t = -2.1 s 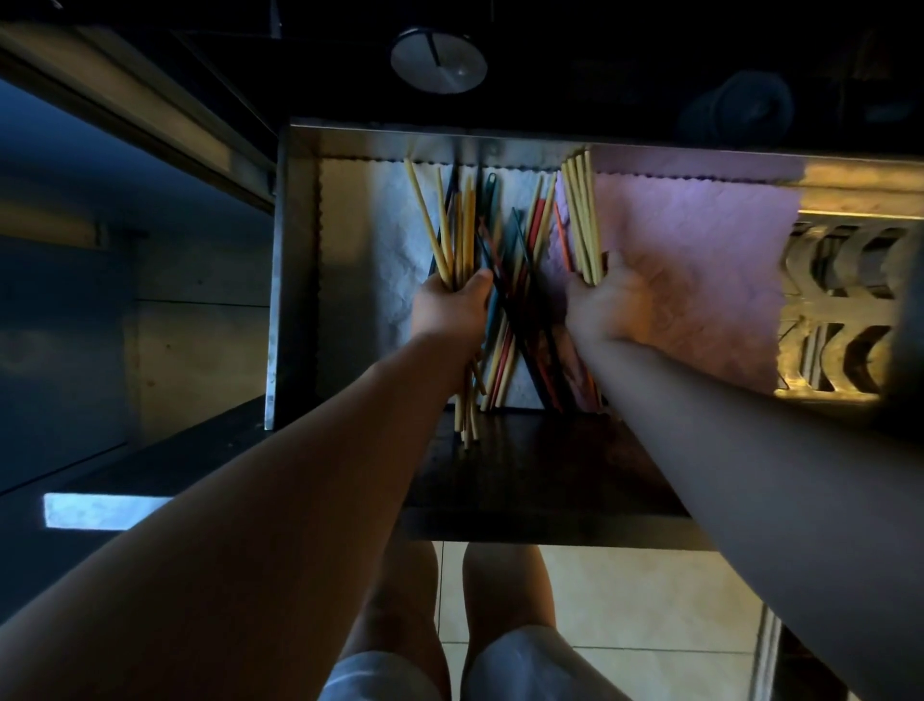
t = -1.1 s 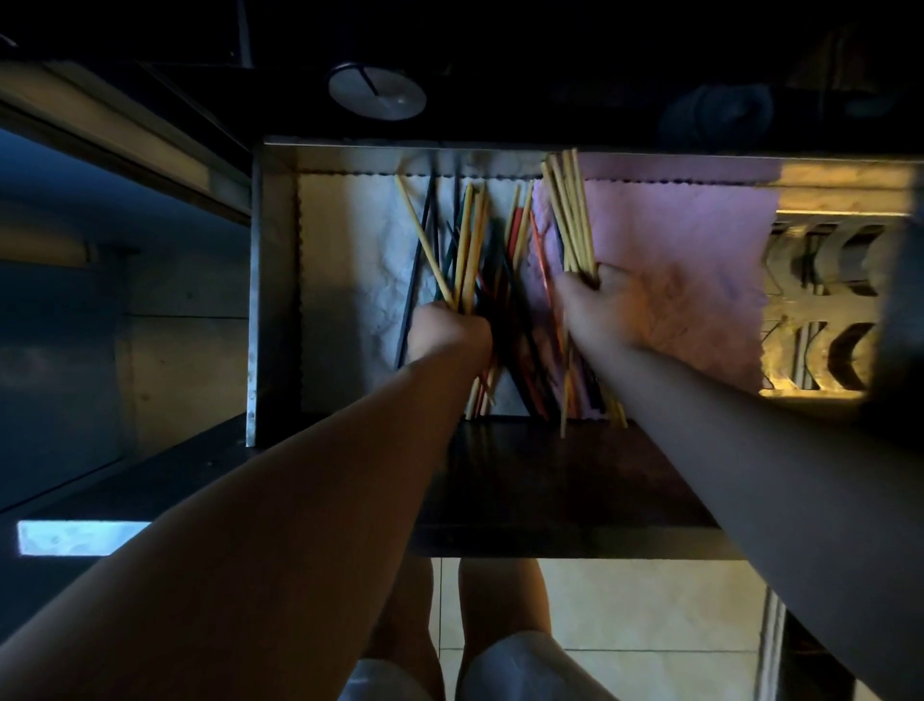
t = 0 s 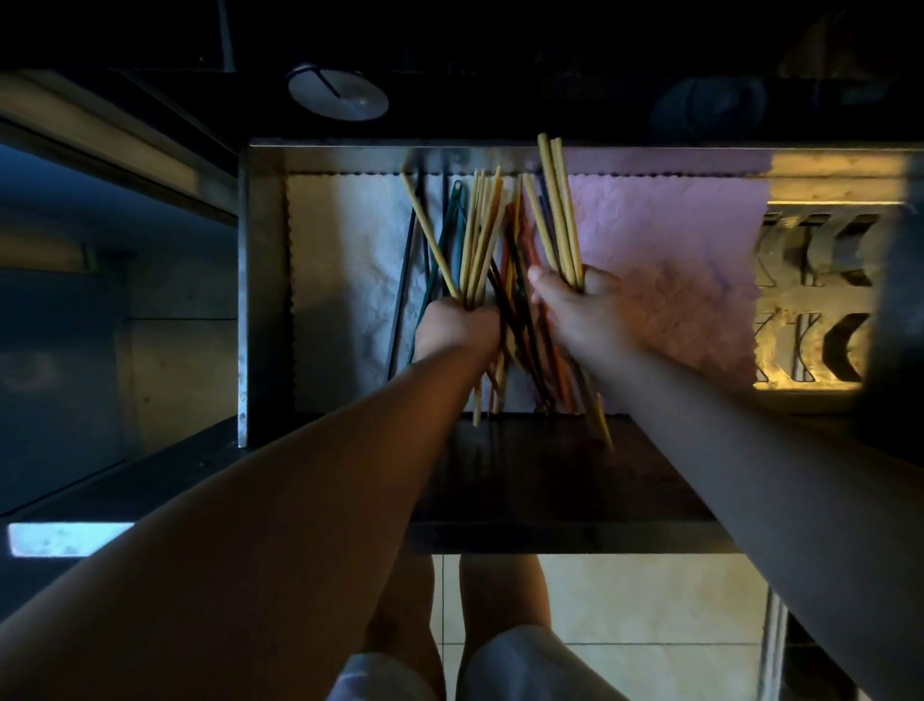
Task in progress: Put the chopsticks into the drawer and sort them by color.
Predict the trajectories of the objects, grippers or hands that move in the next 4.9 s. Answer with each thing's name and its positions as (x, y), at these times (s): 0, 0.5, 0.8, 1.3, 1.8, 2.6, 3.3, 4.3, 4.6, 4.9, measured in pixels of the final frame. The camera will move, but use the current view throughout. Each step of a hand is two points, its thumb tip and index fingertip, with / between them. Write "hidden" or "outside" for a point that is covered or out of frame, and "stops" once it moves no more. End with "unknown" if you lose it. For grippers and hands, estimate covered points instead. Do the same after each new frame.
bunch of bamboo chopsticks: (471, 301) (420, 303) (383, 306) (365, 306) (371, 309) (380, 306) (404, 308) (332, 307) (326, 298) (311, 291)
bunch of bamboo chopsticks: (575, 289) (549, 296) (540, 296) (525, 297) (530, 298) (520, 298) (541, 286) (412, 308) (389, 295) (364, 291)
left hand: (493, 300)/(480, 307) (443, 298)/(443, 321) (401, 303)/(396, 317) (375, 321)/(374, 313) (386, 327)/(386, 319) (406, 320)/(407, 316) (433, 322)/(433, 313) (341, 306)/(349, 312) (348, 347)/(324, 316) (348, 349)/(307, 275)
right hand: (532, 267)/(540, 297) (527, 283)/(541, 292) (510, 291)/(535, 291) (500, 294)/(521, 297) (512, 296)/(530, 298) (497, 297)/(527, 301) (505, 262)/(506, 283) (368, 305)/(392, 303) (361, 301)/(385, 287) (388, 289)/(401, 267)

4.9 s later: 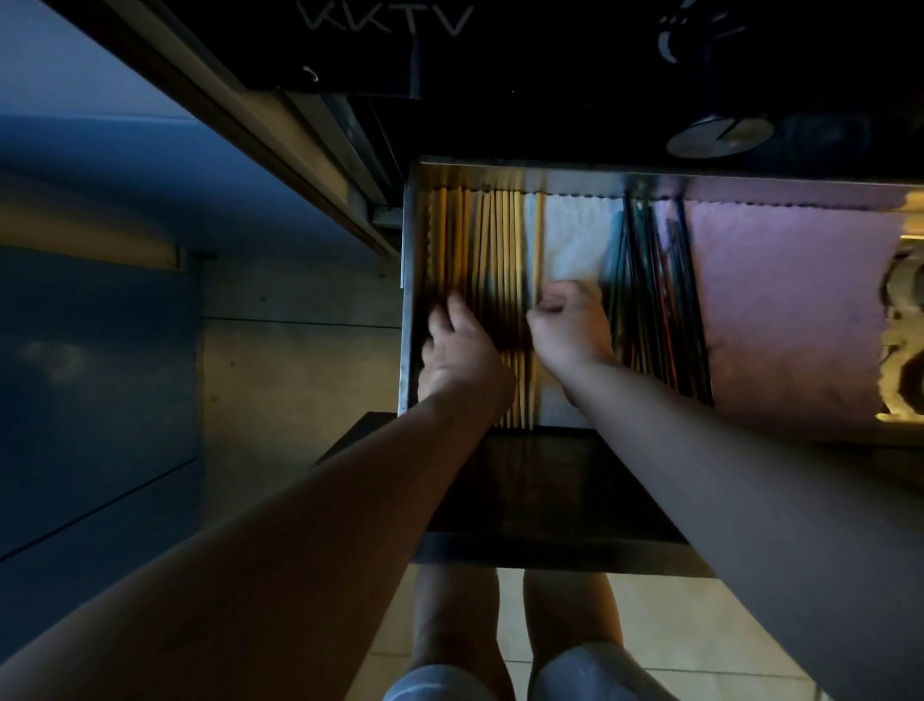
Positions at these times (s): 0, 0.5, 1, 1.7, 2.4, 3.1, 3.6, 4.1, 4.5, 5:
bunch of bamboo chopsticks: (504, 306) (503, 306) (496, 305) (499, 306) (489, 302) (490, 303) (484, 301) (488, 301) stops
left hand: (486, 362)/(448, 288) (490, 385)/(461, 302) (501, 346)/(449, 307) (500, 340)/(459, 315) (534, 361)/(528, 320) (494, 367)/(466, 282) (482, 366)/(482, 285) (484, 360)/(495, 283) (489, 368)/(481, 282) (591, 353)/(588, 298)
right hand: (532, 305)/(540, 285) (521, 311)/(529, 286) (516, 318)/(514, 296) (512, 318)/(506, 303) (554, 307)/(537, 301) (532, 283)/(519, 272) (514, 272)/(514, 246) (519, 270)/(517, 247) (530, 279)/(529, 252) (652, 312)/(635, 286)

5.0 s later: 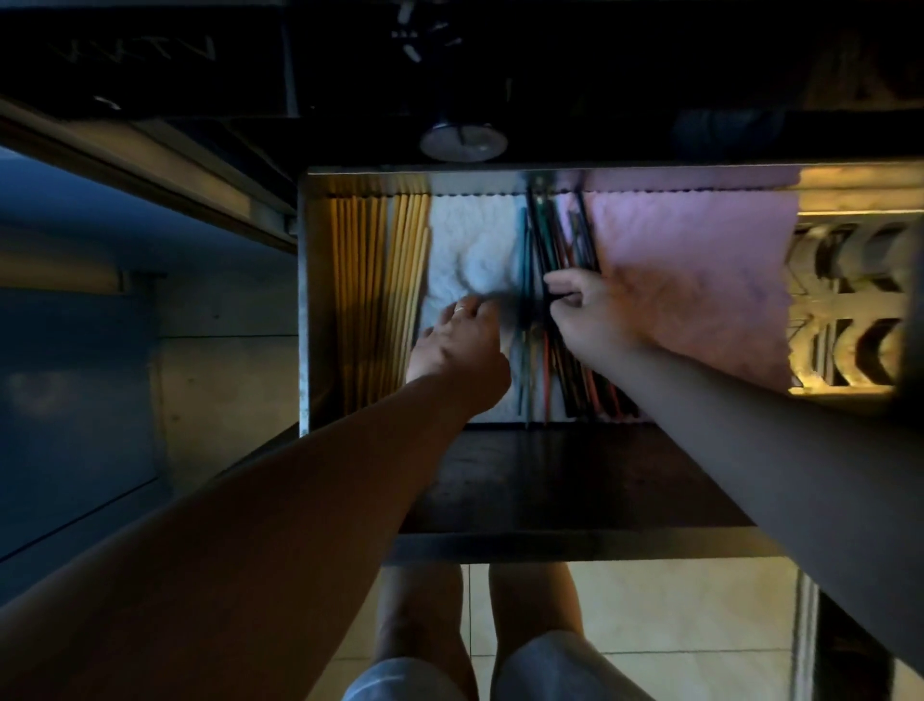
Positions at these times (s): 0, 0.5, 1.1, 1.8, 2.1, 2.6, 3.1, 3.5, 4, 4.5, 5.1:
bunch of black chopsticks: hidden (552, 306) (553, 308) (508, 314) (497, 315) (475, 321) (481, 322) (486, 322) (491, 321) stops
bunch of black chopsticks: hidden (609, 303) (609, 303) (612, 297) (628, 288) (599, 298) (586, 298) (616, 297) (586, 297) (603, 291) (605, 291)
left hand: (494, 348)/(491, 294) (564, 325)/(539, 322) (558, 308)/(550, 312) (516, 312)/(527, 319) (506, 315)/(518, 319) (485, 313)/(498, 319) (493, 323)/(504, 328) (498, 323)/(512, 325) (500, 320)/(514, 322) (497, 324)/(511, 326) (502, 319)/(518, 310)
right hand: (556, 303)/(542, 279) (603, 319)/(592, 291) (608, 314)/(596, 291) (611, 290)/(616, 271) (620, 272)/(633, 264) (571, 293)/(575, 294) (549, 289)/(567, 285) (583, 282)/(592, 291) (550, 287)/(561, 288) (575, 279)/(589, 255) (580, 263)/(586, 268)

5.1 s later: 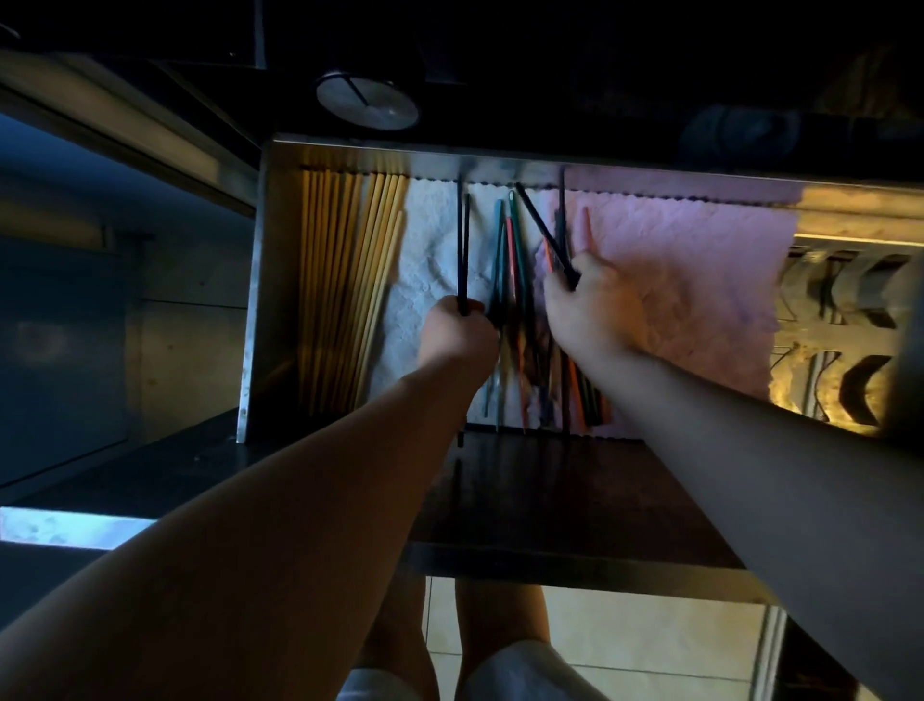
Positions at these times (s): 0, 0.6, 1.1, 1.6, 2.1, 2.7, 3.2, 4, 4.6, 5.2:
bunch of black chopsticks: (462, 314) (397, 309) (391, 301) (390, 293) stops
bunch of black chopsticks: (580, 296) (481, 313) (445, 305) (404, 295) stops
left hand: (469, 314)/(486, 307) (404, 301)/(413, 302) (384, 332)/(384, 309) (365, 342)/(384, 282) (375, 365)/(401, 289) (513, 342)/(499, 326) (513, 335)/(502, 343) (506, 300)/(504, 305) (535, 288)/(520, 307) (494, 309)/(503, 314)
right hand: (554, 264)/(562, 270) (456, 302)/(450, 310) (424, 286)/(428, 287) (434, 300)/(423, 296) (442, 300)/(432, 293) (573, 329)/(560, 314) (586, 328)/(577, 310) (583, 326)/(576, 306) (569, 309)/(569, 299) (555, 284)/(574, 288)

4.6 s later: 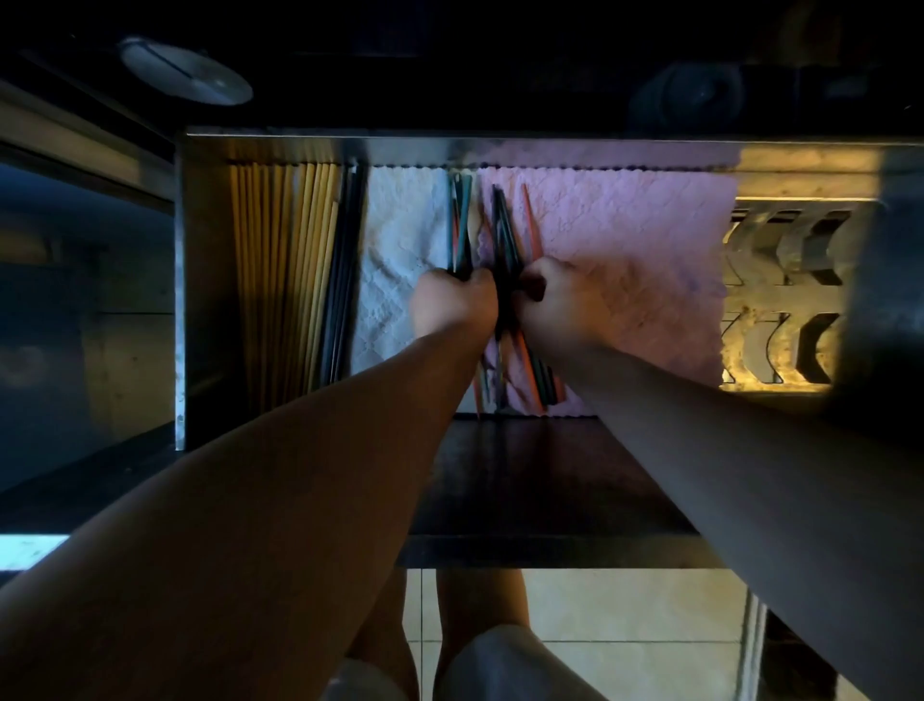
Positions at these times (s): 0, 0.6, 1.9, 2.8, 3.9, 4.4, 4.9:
bunch of teal chopsticks: (459, 289) (427, 303) (434, 315) (436, 306) (369, 303) (363, 294) (364, 295)
bunch of dark teal chopsticks: (521, 292) (522, 291) (531, 285) (539, 276) (401, 295) (382, 291) (382, 291)
left hand: (477, 270)/(467, 291) (434, 294)/(446, 298) (455, 313)/(460, 317) (448, 293)/(465, 304) (358, 333)/(356, 308) (336, 363)/(365, 278) (338, 362)/(365, 284)
right hand: (513, 289)/(513, 279) (498, 264)/(520, 268) (513, 256)/(532, 258) (514, 197)/(511, 231) (402, 298)/(403, 298) (385, 298)/(377, 274) (387, 299)/(382, 279)

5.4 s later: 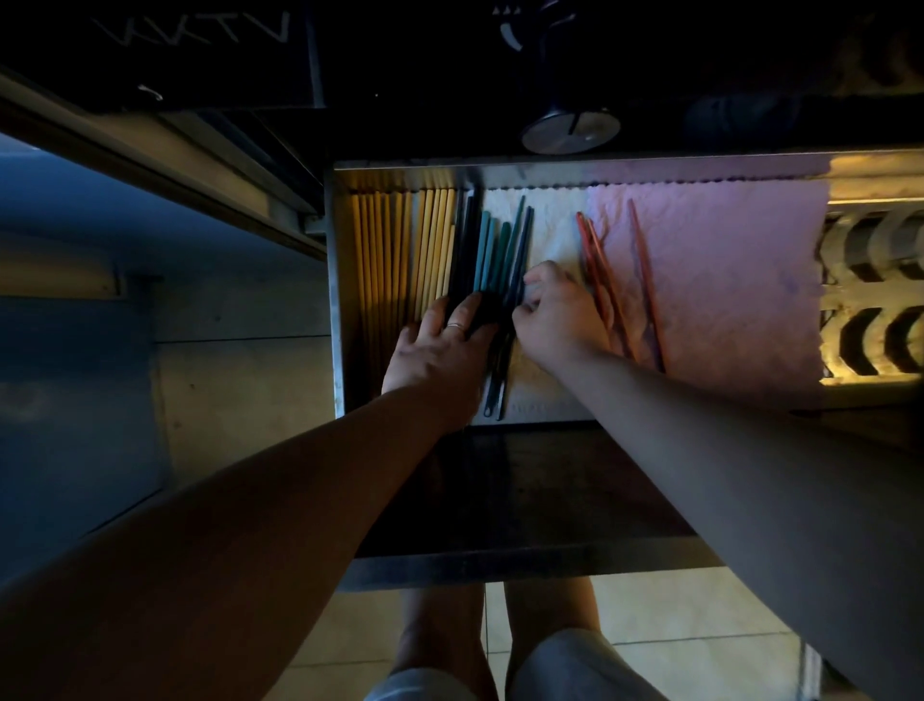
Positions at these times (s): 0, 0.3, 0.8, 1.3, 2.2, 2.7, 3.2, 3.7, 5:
pair of red chopsticks: (602, 306) (602, 306) (602, 306) (602, 306) (604, 312) (534, 326) (518, 316) stops
red chopstick: (650, 296) (650, 296) (650, 296) (650, 296) (646, 301) (583, 304) (543, 307) (536, 305) (529, 308)
red chopstick: (615, 308) (615, 308) (615, 308) (615, 308) (615, 308) (615, 308) (615, 308) (619, 316) (534, 319)
left hand: (466, 375)/(500, 307) (467, 370)/(504, 299) (463, 368)/(503, 298) (538, 374)/(553, 329) (618, 326)/(599, 328) (535, 329)/(529, 331) (517, 334)/(507, 336) (534, 338)/(545, 295) (506, 365)/(519, 297)
right hand: (521, 303)/(525, 278) (517, 294)/(521, 271) (519, 288)/(520, 268) (609, 321)/(602, 299) (647, 324)/(652, 317) (582, 328)/(589, 334) (534, 331)/(540, 340) (609, 307)/(617, 304) (553, 316)/(554, 329)

